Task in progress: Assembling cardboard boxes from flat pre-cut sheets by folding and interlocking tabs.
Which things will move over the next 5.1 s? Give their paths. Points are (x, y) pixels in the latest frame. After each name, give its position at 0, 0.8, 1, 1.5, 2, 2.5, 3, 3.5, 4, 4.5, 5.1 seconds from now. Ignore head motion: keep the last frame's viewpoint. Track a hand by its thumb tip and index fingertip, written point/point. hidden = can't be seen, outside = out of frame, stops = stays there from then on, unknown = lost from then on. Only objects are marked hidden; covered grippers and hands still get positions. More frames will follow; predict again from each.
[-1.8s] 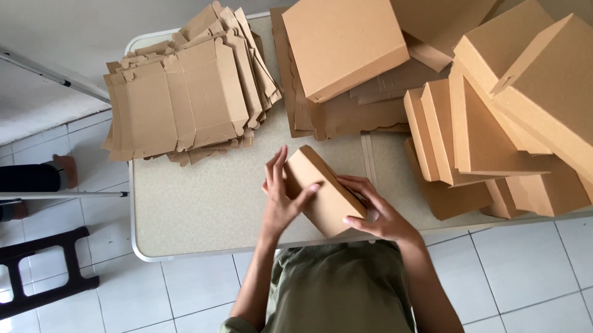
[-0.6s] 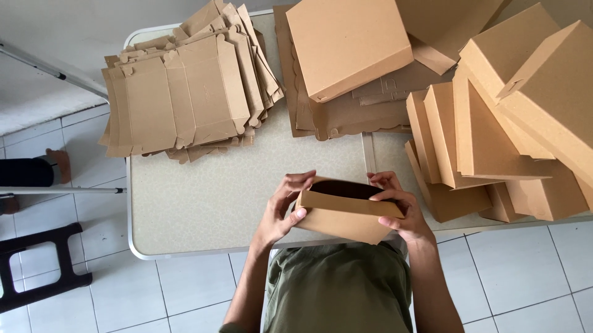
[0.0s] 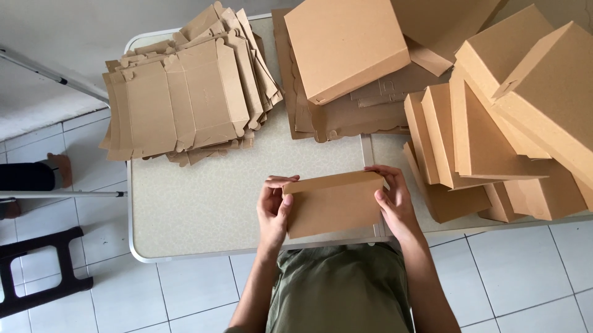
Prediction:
small brown cardboard box: (334, 203) (329, 196) (322, 199) (326, 201) (325, 202) (320, 206) (317, 205) (316, 206) (318, 209) (319, 221) (346, 237)
left hand: (291, 194)/(290, 187) (320, 219)/(308, 201) (353, 227)/(353, 192) (362, 212)/(361, 186) (363, 212)/(358, 184) (360, 218)/(357, 185) (357, 217)/(355, 184) (357, 217)/(354, 186) (362, 225)/(357, 200) (358, 229)/(353, 207) (351, 212)/(351, 190)
right hand: (378, 189)/(379, 167) (358, 208)/(369, 180) (354, 212)/(362, 186) (356, 208)/(367, 186) (357, 211)/(363, 203) (358, 212)/(361, 204) (358, 215)/(356, 195) (359, 215)/(358, 195) (363, 222)/(362, 198) (359, 228)/(357, 198) (359, 201)/(363, 175)

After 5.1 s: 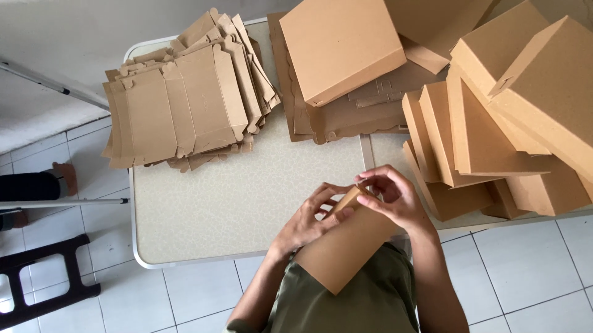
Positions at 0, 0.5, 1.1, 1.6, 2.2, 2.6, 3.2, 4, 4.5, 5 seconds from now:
small brown cardboard box: (347, 240) (342, 232) (336, 189) (338, 220) (346, 235) (339, 230) (381, 232) (341, 199) (315, 192) (322, 184)
left hand: (351, 215)/(351, 192) (346, 218)/(345, 182) (314, 195)/(325, 170) (334, 192)/(331, 181) (343, 209)/(341, 199) (320, 193)/(337, 172) (362, 235)/(353, 182) (330, 211)/(319, 197) (319, 209)/(318, 180) (340, 203)/(323, 171)
right hand: (359, 203)/(362, 177) (345, 199)/(351, 172) (333, 191)/(353, 148) (362, 203)/(346, 168) (361, 205)/(334, 176) (348, 190)/(334, 160) (368, 173)/(325, 163) (346, 199)/(355, 172) (337, 185)/(330, 183) (338, 186)/(340, 167)

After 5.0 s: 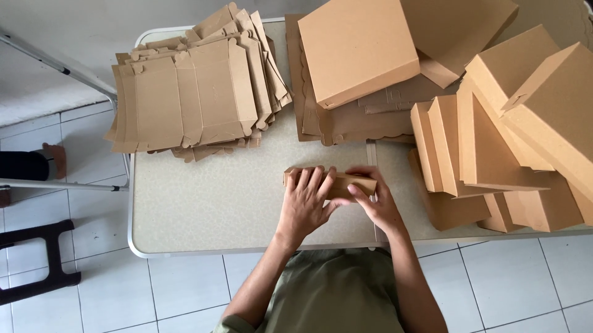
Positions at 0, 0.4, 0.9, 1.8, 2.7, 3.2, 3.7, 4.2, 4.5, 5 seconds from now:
small brown cardboard box: (331, 184) (333, 183) (341, 193) (343, 216) (353, 211) (383, 192) (354, 199) (358, 191) (376, 192) (354, 207)
left hand: (348, 204)/(333, 172) (350, 194)/(331, 175) (334, 211)/(325, 184) (341, 205)/(333, 182) (349, 209)/(349, 196) (355, 229)/(335, 171) (314, 200)/(317, 182) (331, 192)/(335, 185) (361, 218)/(335, 163) (348, 227)/(355, 199)
right hand: (346, 188)/(349, 169) (354, 191)/(352, 172) (352, 206)/(370, 169) (342, 222)/(368, 182) (352, 212)/(360, 198) (406, 204)/(450, 176) (373, 201)/(391, 169) (387, 180)/(380, 185) (419, 183)/(407, 188) (353, 226)/(372, 185)

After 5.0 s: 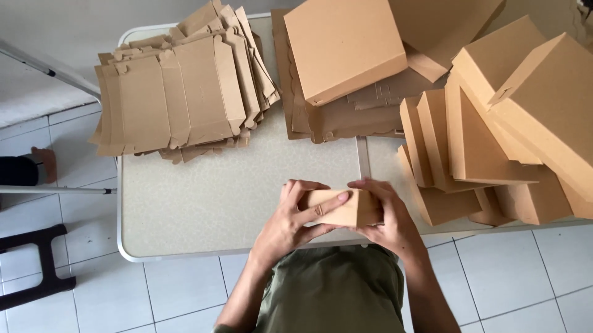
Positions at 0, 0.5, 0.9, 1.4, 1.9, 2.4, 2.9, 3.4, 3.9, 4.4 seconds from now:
small brown cardboard box: (341, 207) (341, 173) (351, 172) (353, 171) (346, 176) (364, 170) stops
pre-cut cardboard sheet with tabs: (170, 95) (170, 95) (170, 95) (170, 95) (170, 95) (170, 95) (170, 95) (187, 111) (263, 157) (245, 155)
left hand: (337, 227)/(342, 198) (313, 200)/(307, 166) (318, 202)/(306, 161) (335, 223)/(315, 171) (329, 213)/(320, 174) (308, 186)/(309, 167) (238, 147)/(231, 130) (243, 140)/(247, 138) (316, 194)/(320, 194) (289, 186)/(293, 185)
right hand: (342, 226)/(360, 184) (348, 207)/(355, 193) (355, 219)/(369, 167) (346, 220)/(371, 167) (334, 218)/(373, 173) (327, 213)/(332, 178) (331, 210)/(340, 176) (331, 209)/(340, 176) (340, 201)/(338, 174) (336, 205)/(338, 175)

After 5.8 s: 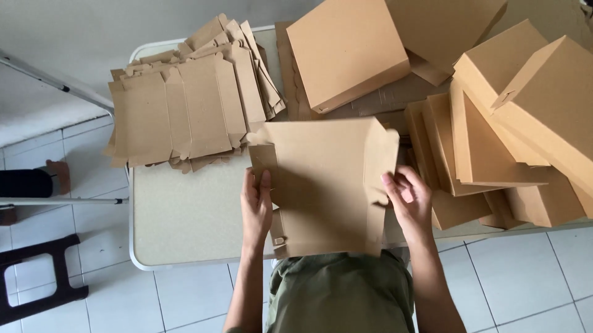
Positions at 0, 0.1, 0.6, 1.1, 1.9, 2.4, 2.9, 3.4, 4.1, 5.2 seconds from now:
pre-cut cardboard sheet with tabs: (324, 188) (325, 182) (337, 198) (343, 210) (341, 207) (343, 223) (345, 226) (349, 224) (351, 219) (346, 200)
left hand: (262, 177)/(268, 177) (263, 180)/(270, 174) (298, 191)/(291, 160) (313, 200)/(302, 176) (292, 194)/(295, 167) (303, 189)/(299, 191) (301, 192)/(294, 197) (307, 186)/(307, 201) (322, 210)/(310, 217) (305, 200)/(311, 204)
right hand: (384, 178)/(384, 171) (394, 176)/(391, 159) (375, 194)/(386, 164) (373, 191)/(381, 180) (399, 183)/(410, 167) (403, 206)/(373, 168) (378, 175)/(387, 180) (386, 172)/(398, 184) (395, 163)/(399, 178) (376, 181)/(389, 199)

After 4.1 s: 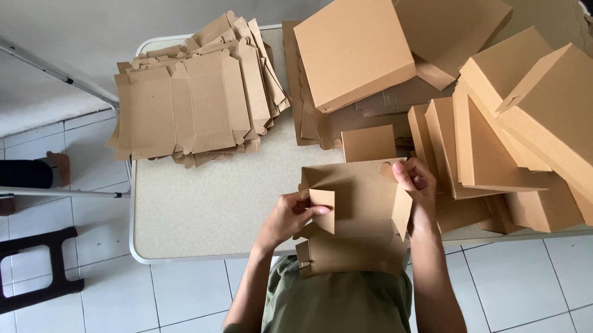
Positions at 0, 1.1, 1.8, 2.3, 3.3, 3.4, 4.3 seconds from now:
small brown cardboard box: (370, 146) (370, 146) (370, 146) (370, 146) (370, 146) (370, 146) (357, 183)
pre-cut cardboard sheet with tabs: (353, 218) (348, 200) (343, 189) (333, 185) (330, 157) (320, 151) (272, 172)
left hand: (323, 210)/(311, 216) (308, 198)/(313, 204) (312, 203)/(310, 212) (303, 192)/(302, 205) (310, 207)/(309, 212) (297, 194)/(301, 201) (336, 218)/(329, 192)
right hand: (398, 165)/(401, 180) (378, 182)/(390, 200) (385, 173)/(378, 170) (373, 188)/(372, 192) (375, 167)/(373, 161) (382, 175)/(373, 167) (357, 205)/(381, 177)

